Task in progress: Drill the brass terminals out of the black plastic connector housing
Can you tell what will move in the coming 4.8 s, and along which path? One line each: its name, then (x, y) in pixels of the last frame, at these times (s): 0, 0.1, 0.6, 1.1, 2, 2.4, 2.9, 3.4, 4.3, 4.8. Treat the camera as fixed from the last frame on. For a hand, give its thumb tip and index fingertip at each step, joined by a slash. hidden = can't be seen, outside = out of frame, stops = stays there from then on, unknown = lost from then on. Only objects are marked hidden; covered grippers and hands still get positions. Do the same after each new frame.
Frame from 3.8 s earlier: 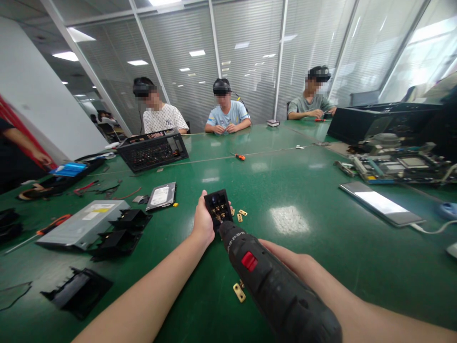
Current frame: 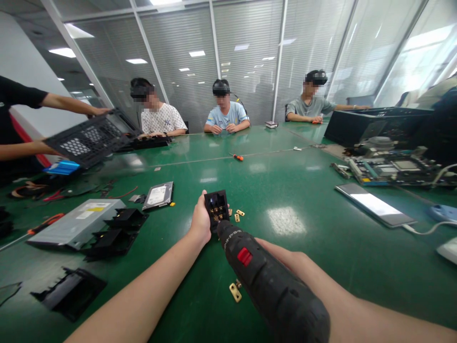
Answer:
black cordless drill: (273, 280) (273, 280) (272, 281) (274, 279) (271, 283) (264, 281) (256, 279) (260, 270) (272, 279) (270, 282)

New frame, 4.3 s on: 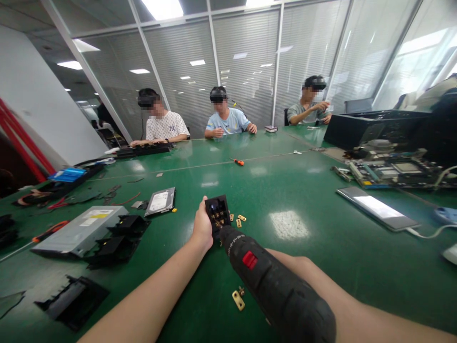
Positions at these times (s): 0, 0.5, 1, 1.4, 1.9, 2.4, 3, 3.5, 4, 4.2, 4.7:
black cordless drill: (275, 286) (272, 289) (274, 290) (274, 286) (265, 287) (268, 290) (250, 303) (254, 302) (257, 301) (262, 298) (276, 295)
right hand: (260, 306)/(248, 277) (257, 306)/(246, 277) (258, 305)/(246, 276) (260, 335)/(241, 280) outside/(238, 272) outside/(241, 249) (271, 324)/(241, 264) outside/(244, 264) outside/(245, 264) outside/(244, 262) (260, 307)/(249, 277)

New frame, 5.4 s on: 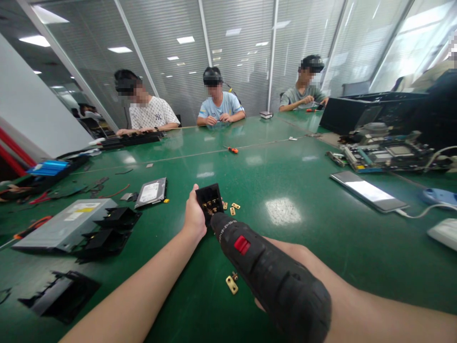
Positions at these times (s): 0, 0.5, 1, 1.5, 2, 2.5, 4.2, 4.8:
black cordless drill: (268, 272) (270, 263) (261, 273) (266, 281) (296, 196) (295, 201) (291, 195) (293, 195)
black plastic connector housing: (210, 202) (210, 202) (203, 199) (196, 197) (208, 203) (207, 204) (131, 199) (131, 199)
black plastic connector housing: (119, 218) (119, 218) (119, 218) (119, 218) (119, 218) (119, 218) (158, 217) (216, 221)
right hand: (249, 267)/(244, 262) (253, 290)/(244, 264) (265, 295)/(243, 223) (266, 317)/(237, 235) (286, 205)/(275, 200) (282, 211)/(271, 207) (279, 209)/(274, 203) (281, 208)/(276, 204)

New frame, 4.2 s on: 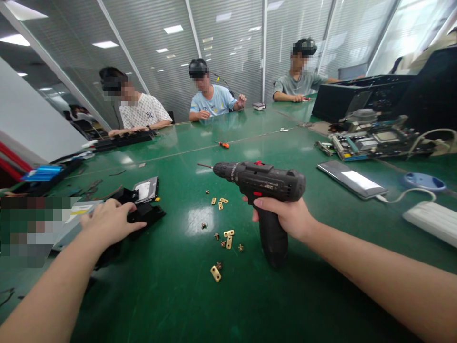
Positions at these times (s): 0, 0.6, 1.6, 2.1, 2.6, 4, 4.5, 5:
black cordless drill: (264, 189) (267, 189) (267, 189) (267, 189) (268, 188) hidden hidden (270, 215)
black plastic connector housing: (145, 216) (195, 217) (187, 216) (178, 219) (172, 216) (184, 194) (183, 202) (173, 190)
left hand: (147, 216)/(135, 210) (195, 223)/(192, 209) (198, 218)/(192, 197) (186, 198)/(187, 200) (161, 193)/(176, 193) (176, 178)/(194, 183) (183, 181)/(197, 191) (159, 178)/(189, 180)

